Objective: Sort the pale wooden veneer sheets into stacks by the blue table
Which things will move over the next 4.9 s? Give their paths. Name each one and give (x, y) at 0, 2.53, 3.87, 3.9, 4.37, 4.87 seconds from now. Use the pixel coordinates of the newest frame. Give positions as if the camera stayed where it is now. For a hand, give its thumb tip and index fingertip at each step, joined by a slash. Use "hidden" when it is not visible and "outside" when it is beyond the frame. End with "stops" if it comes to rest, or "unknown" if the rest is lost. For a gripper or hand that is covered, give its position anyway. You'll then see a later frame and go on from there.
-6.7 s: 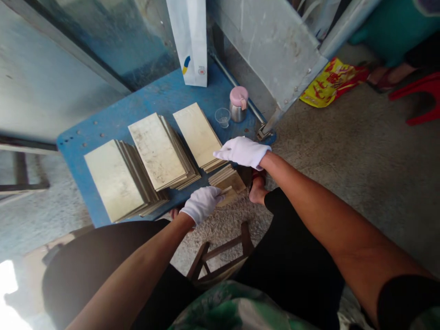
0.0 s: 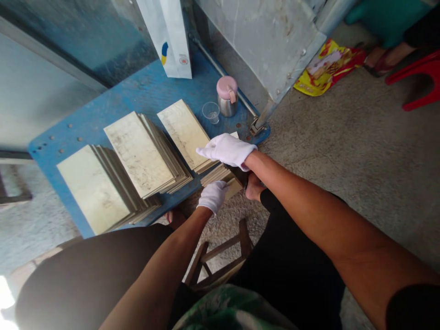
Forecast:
pale veneer sheet with dark speckled streak: (185, 134) (184, 134) (175, 132) (175, 132) (185, 142) (174, 170)
left hand: (229, 188)/(227, 187) (209, 172)/(190, 159) (208, 168)/(188, 158) (208, 168)/(188, 157) (187, 164)/(171, 158) (123, 142)/(136, 144)
right hand: (199, 151)/(208, 160) (212, 151)/(216, 154) (192, 135)/(202, 145) (191, 135)/(201, 145) (207, 136)/(213, 145) (220, 165)/(222, 174)

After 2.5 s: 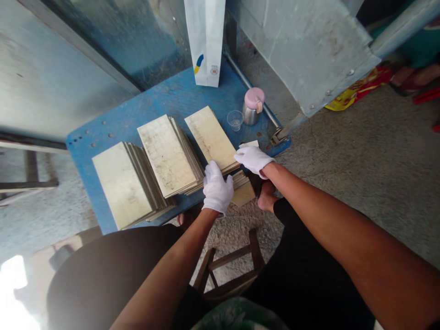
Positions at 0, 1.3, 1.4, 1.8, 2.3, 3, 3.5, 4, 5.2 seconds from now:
pale veneer sheet with dark speckled streak: (212, 138) (204, 136) (204, 136) (215, 147) (212, 174) (225, 212) (245, 203) (250, 201) (244, 197)
left hand: (229, 177)/(211, 163) (230, 173)/(210, 161) (229, 173)/(210, 161) (213, 167)/(197, 160) (169, 143)/(173, 146) (213, 208)/(205, 209) (246, 208)/(241, 214) (250, 205)/(246, 205) unknown
right hand: (235, 157)/(237, 160) (218, 140)/(225, 151) (217, 140)/(225, 151) (236, 143)/(239, 152) (260, 173)/(255, 182) (244, 147)/(247, 162) (239, 152)/(247, 165) (241, 153)/(249, 167) (242, 159)/(242, 164)

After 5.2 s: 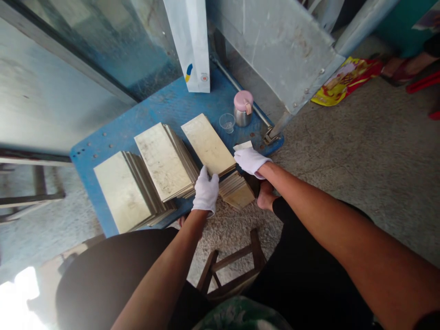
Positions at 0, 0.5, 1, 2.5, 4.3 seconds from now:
pale wooden veneer sheet: (208, 145) (208, 145) (205, 145) (189, 169) (248, 199)

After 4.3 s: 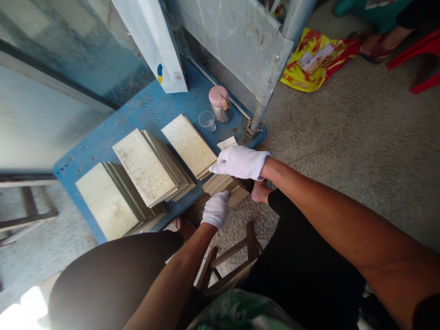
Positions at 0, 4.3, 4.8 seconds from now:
pale wooden veneer sheet: (234, 195) (226, 201) (226, 201)
pale wooden veneer sheet: (189, 145) (184, 162) (192, 243)
left hand: (232, 197)/(231, 196) (192, 193)/(187, 179) (124, 202)/(133, 181)
right hand: (210, 170)/(224, 171) (202, 153)/(206, 158) (238, 250)/(241, 242)

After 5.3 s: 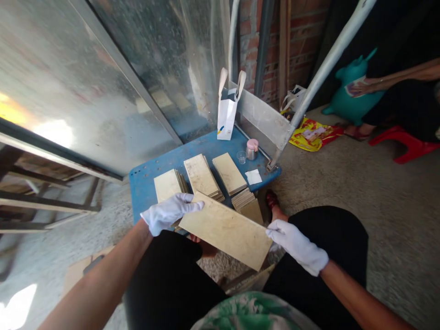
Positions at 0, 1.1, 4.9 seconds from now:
pale wooden veneer sheet: (226, 229) (256, 210) (254, 213)
left hand: (206, 204)/(207, 208) (259, 217)/(256, 220) unknown
right hand: (264, 232)/(266, 236) (244, 174)/(248, 180) (242, 172)/(242, 174)

